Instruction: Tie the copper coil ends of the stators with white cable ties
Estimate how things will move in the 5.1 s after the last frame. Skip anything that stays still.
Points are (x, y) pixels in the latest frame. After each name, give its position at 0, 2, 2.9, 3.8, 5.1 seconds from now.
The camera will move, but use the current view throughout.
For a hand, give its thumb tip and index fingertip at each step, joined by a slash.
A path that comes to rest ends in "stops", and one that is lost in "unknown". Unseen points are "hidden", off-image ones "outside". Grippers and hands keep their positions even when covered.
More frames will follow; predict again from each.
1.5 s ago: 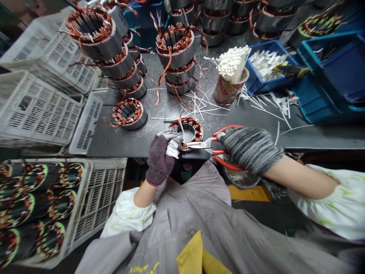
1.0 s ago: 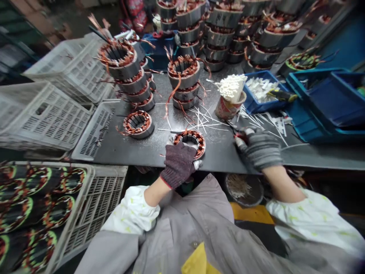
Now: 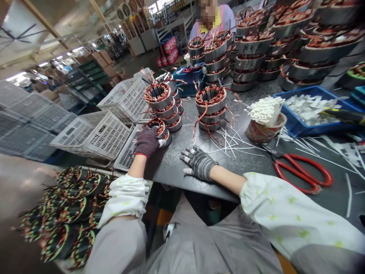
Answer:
copper-wound stator: (210, 99) (215, 161) stops
left hand: (166, 140)/(159, 130) (207, 185)/(211, 180) (216, 175)/(219, 166) (221, 172)/(220, 161) (225, 176)/(229, 166)
right hand: (184, 171)/(182, 157) (219, 176)/(214, 170) (320, 92)/(301, 104) (245, 191)/(235, 189) (230, 174)/(232, 176)

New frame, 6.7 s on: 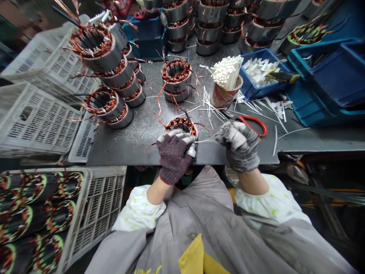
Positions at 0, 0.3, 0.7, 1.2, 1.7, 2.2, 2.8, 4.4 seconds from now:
copper-wound stator: (181, 133) (180, 134) (189, 139) (188, 141) (184, 141) (183, 137) (183, 134) (183, 134)
white cable tie: (195, 141) (195, 141) (198, 140) (217, 125) (194, 120) hidden hidden hidden
white cable tie: hidden hidden hidden hidden hidden hidden (212, 120) (215, 147)
left hand: (194, 145)/(195, 139) (187, 147)/(187, 140) (194, 159)/(197, 152) (187, 159)/(192, 155) (183, 159)/(193, 152) (185, 152)/(190, 144) (186, 149)/(190, 142) (193, 145)/(193, 140)

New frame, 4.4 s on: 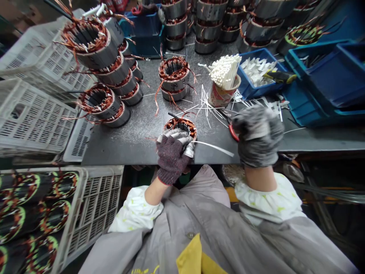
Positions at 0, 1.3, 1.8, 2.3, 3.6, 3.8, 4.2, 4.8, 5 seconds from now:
white cable tie: (213, 147) (186, 137) hidden hidden hidden hidden hidden hidden hidden
white cable tie: hidden hidden hidden hidden (187, 149) (182, 144) (190, 153) (202, 160) (199, 161)
left hand: (191, 145)/(191, 140) (175, 149)/(184, 150) (179, 156)/(186, 147) (181, 150)/(187, 141) (181, 150)/(183, 140) (180, 145)/(178, 132) (184, 145)/(180, 133) (181, 148)/(180, 137) (181, 148)/(181, 137)
right hand: (232, 122)/(218, 124) (187, 143)/(187, 144) (222, 92)/(221, 92) (232, 111)/(225, 111) (195, 160)/(188, 161) (190, 155)/(183, 155) (200, 161)/(192, 161) (195, 156)/(197, 147) (189, 152)/(189, 154)

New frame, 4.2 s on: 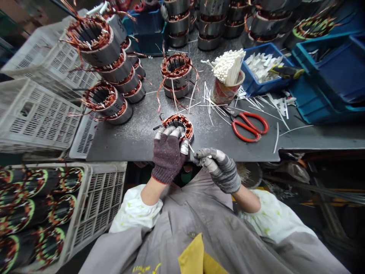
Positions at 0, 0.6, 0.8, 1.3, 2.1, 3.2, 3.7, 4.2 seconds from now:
red-handled scissors: (244, 124) (244, 124) (244, 124) (244, 124) (244, 124) (244, 124) (244, 124) (253, 121)
copper-wound stator: (177, 131) (178, 131) (178, 131) (177, 132) (177, 132) (177, 132) (189, 139) (185, 135)
white cable tie: (191, 149) (203, 156) (201, 158) (196, 152) (189, 141) (188, 142) (212, 130) hidden
left hand: (185, 142)/(182, 130) (183, 144)/(182, 134) (183, 144)/(183, 134) (182, 141)/(180, 133) (185, 147)/(188, 137) (182, 147)/(185, 141) (192, 150)/(190, 150) (184, 148)/(185, 144)
right hand: (202, 157)/(193, 157) (197, 152)/(199, 144) (191, 149)/(191, 151) (188, 149)/(188, 149) (189, 142)/(189, 142) (196, 142)/(192, 146) (224, 120)/(220, 124) (239, 126)/(245, 123)

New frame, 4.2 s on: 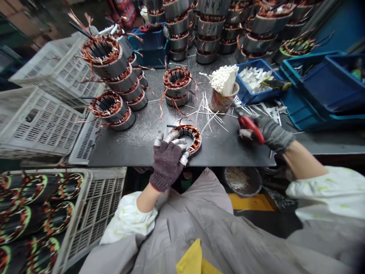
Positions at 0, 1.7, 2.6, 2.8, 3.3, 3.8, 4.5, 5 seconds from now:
copper-wound stator: (186, 140) (183, 137) (167, 140) (113, 116) (104, 64) (92, 97) stops
copper-wound stator: (177, 81) (177, 81) (177, 81) (177, 81) (177, 81) (173, 91) (186, 136) (184, 136)
left hand: (185, 153)/(186, 149) (171, 143)/(175, 136) (175, 148)/(170, 142) (130, 126)/(121, 118) (141, 90)/(135, 75) (186, 104)/(177, 102) (176, 158)/(186, 151) (165, 144)/(173, 143)

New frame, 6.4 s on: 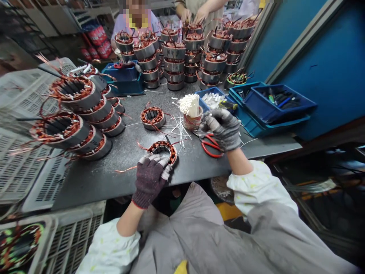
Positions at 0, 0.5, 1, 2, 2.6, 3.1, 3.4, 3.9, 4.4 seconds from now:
white cable tie: hidden (179, 172) (168, 160) (173, 164) (173, 165) (184, 167) (175, 161) (172, 162) hidden
left hand: (168, 167)/(169, 160) (167, 169)/(169, 160) (167, 163)/(164, 153) (169, 167)/(172, 161) (171, 170)/(174, 161) (173, 166)/(174, 159) (172, 167)/(172, 160) (168, 169)/(166, 161) (174, 176)/(175, 169)
right hand: (205, 117)/(204, 119) (195, 188)/(187, 190) (182, 172)/(176, 174) (175, 164)/(173, 164) (173, 166)/(172, 165) (185, 156)/(181, 159) (175, 161)/(179, 168) (174, 163)/(176, 166) (177, 155)/(177, 157)

